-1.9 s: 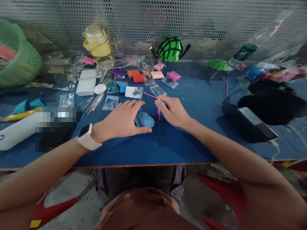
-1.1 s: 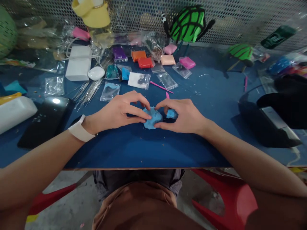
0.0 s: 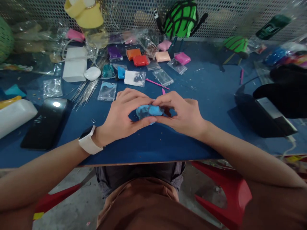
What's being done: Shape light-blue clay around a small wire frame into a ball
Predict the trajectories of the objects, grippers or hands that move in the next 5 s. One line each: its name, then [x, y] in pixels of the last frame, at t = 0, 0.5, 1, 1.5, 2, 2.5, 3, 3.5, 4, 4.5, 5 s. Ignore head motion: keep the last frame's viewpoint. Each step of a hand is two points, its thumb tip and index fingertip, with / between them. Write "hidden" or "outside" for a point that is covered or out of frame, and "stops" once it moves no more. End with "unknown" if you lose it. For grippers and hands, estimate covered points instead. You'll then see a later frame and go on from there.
light-blue clay-covered wire frame: [145, 115] [145, 115] [145, 115] [145, 115] [145, 115] [145, 115] [145, 115] [145, 115] [146, 114] [146, 108] [152, 106]
light-blue clay lump: [153, 111] [151, 107] [150, 106] [155, 82] [126, 64] [132, 75] [194, 14] [173, 82] [161, 102] [159, 104] [172, 98]
smaller light-blue clay piece: hidden hidden hidden hidden hidden hidden [105, 78] [114, 88] [107, 84] hidden hidden
left hand: [158, 118]/[156, 106] [155, 115]/[155, 101] [155, 109]/[154, 106] [124, 73]/[128, 77] [126, 72]/[132, 77] [131, 66]/[126, 89] [119, 69]/[121, 78] [118, 78]/[117, 72] [110, 58]/[113, 75] [119, 67]/[126, 83] [125, 97]/[134, 99]
right hand: [148, 117]/[150, 107] [156, 110]/[146, 102] [154, 112]/[145, 105] [193, 59]/[182, 69] [105, 21]/[134, 63] [112, 89]/[120, 74] [143, 43]/[150, 57] [154, 84]/[162, 81] [140, 123]/[157, 104] [148, 118]/[154, 106] [154, 126]/[167, 102]

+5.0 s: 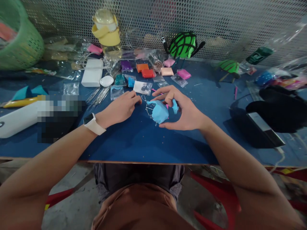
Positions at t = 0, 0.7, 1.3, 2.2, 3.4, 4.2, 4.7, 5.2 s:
light-blue clay-covered wire frame: [158, 112] [161, 110] [161, 111] [153, 103] [151, 112] [148, 109] [146, 105] [146, 110]
light-blue clay lump: [175, 106] [178, 103] [177, 105] [175, 100] [168, 105] [166, 104] stops
left hand: [133, 103]/[140, 105] [145, 108]/[139, 113] [145, 111]/[140, 114] [147, 101]/[147, 95] [139, 120]/[156, 99] [144, 119]/[152, 99] [145, 113]/[151, 94] unknown
right hand: [159, 130]/[171, 109] [163, 130]/[175, 106] [162, 130]/[173, 107] [157, 116]/[170, 100] [154, 121]/[165, 105] [151, 116]/[163, 104] [150, 111]/[164, 101] [158, 112]/[164, 102]

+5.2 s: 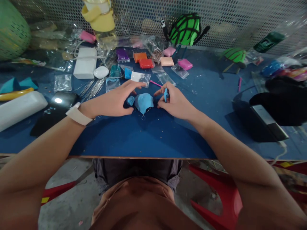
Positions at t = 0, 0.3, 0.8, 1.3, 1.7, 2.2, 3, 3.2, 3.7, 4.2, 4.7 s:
light-blue clay-covered wire frame: [144, 103] [143, 103] [144, 105] [145, 105] [146, 105] [145, 105] [145, 104] [146, 105] [149, 107] [153, 108] [153, 108]
light-blue clay lump: [166, 95] [161, 100] [160, 100] [167, 96] [165, 96] [169, 94] [172, 99] [172, 101] [173, 125] [172, 121] [174, 122]
smaller light-blue clay piece: [130, 100] [130, 100] [130, 100] [125, 96] hidden hidden hidden hidden hidden hidden hidden
right hand: [157, 106]/[163, 94] [151, 112]/[159, 99] [145, 114]/[158, 99] [156, 110]/[164, 97] [156, 106]/[161, 96] [157, 102]/[166, 94] [146, 106]/[167, 101] [152, 92]/[162, 112] [165, 106]/[161, 115] [170, 101]/[163, 110] [172, 104]/[164, 106]

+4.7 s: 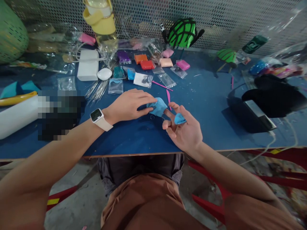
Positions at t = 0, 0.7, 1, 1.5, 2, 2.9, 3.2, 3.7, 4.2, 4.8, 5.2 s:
light-blue clay-covered wire frame: [158, 107] [159, 108] [160, 108] [159, 109] [158, 109] [169, 113] [166, 113] [154, 104] [152, 103] [156, 103] [156, 103]
light-blue clay lump: [179, 119] [180, 120] [179, 120] [178, 121] [176, 120] [189, 128] [188, 121] [176, 105] [173, 95] [176, 95] [176, 96]
left hand: [152, 108]/[157, 103] [152, 112]/[159, 106] [152, 113]/[159, 108] [151, 114]/[155, 111] [150, 116]/[154, 112] [151, 115]/[155, 110] [150, 113]/[158, 95] [142, 107]/[153, 88] [140, 100]/[141, 102] [146, 104]/[146, 100] [145, 101]/[144, 102]
right hand: [177, 102]/[169, 105] [178, 104]/[171, 106] [178, 104]/[171, 106] [175, 104]/[169, 108] [174, 104]/[168, 108] [184, 112]/[184, 114] [180, 105]/[178, 108] [166, 90]/[164, 95] [156, 90]/[157, 94] [161, 90]/[161, 91] [161, 92]/[161, 93]

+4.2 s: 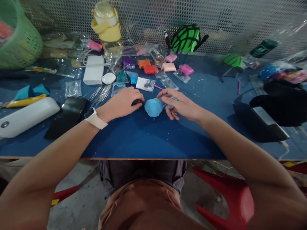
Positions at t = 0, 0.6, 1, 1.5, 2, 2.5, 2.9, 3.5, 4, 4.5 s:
light-blue clay lump: [174, 100] [178, 99] [177, 101] [177, 101] [176, 102] [179, 101] [175, 111] [177, 113] [177, 99] hidden
left hand: [142, 104]/[143, 105] [147, 108]/[147, 104] [147, 105]/[146, 106] [148, 105]/[150, 103] [146, 102]/[147, 104] [145, 106]/[151, 95] [140, 105]/[149, 91] [153, 124]/[159, 94] [151, 115]/[158, 91] [166, 115]/[171, 110]
right hand: [158, 94]/[159, 98] [162, 94]/[163, 96] [162, 96]/[162, 97] [160, 98]/[162, 98] [159, 99]/[159, 100] [168, 99]/[165, 99] [163, 112]/[160, 113] [161, 116]/[166, 123] [168, 101]/[167, 93] [159, 112]/[158, 89]

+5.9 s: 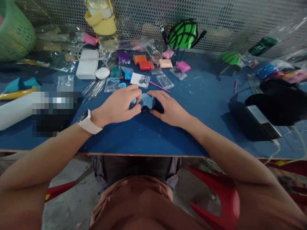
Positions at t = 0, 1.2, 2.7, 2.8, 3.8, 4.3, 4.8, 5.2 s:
light-blue clay-covered wire frame: [146, 102] [150, 90] [151, 92] [151, 92] [151, 92] [151, 99] stops
light-blue clay lump: [134, 100] [134, 97] [134, 97] [134, 97] [133, 98] [134, 102] [131, 96] [129, 94]
left hand: [138, 104]/[135, 105] [143, 96]/[134, 100] [144, 96]/[135, 100] [144, 97]/[135, 100] [143, 98]/[135, 101] [144, 106]/[133, 105] [137, 101]/[132, 99] [133, 99]/[130, 98]
right hand: [151, 110]/[145, 94] [154, 97]/[154, 98] [152, 97]/[153, 99] [152, 98]/[153, 100] [154, 97]/[150, 102] [155, 107]/[161, 113] [160, 107]/[159, 94] [154, 105]/[155, 92]

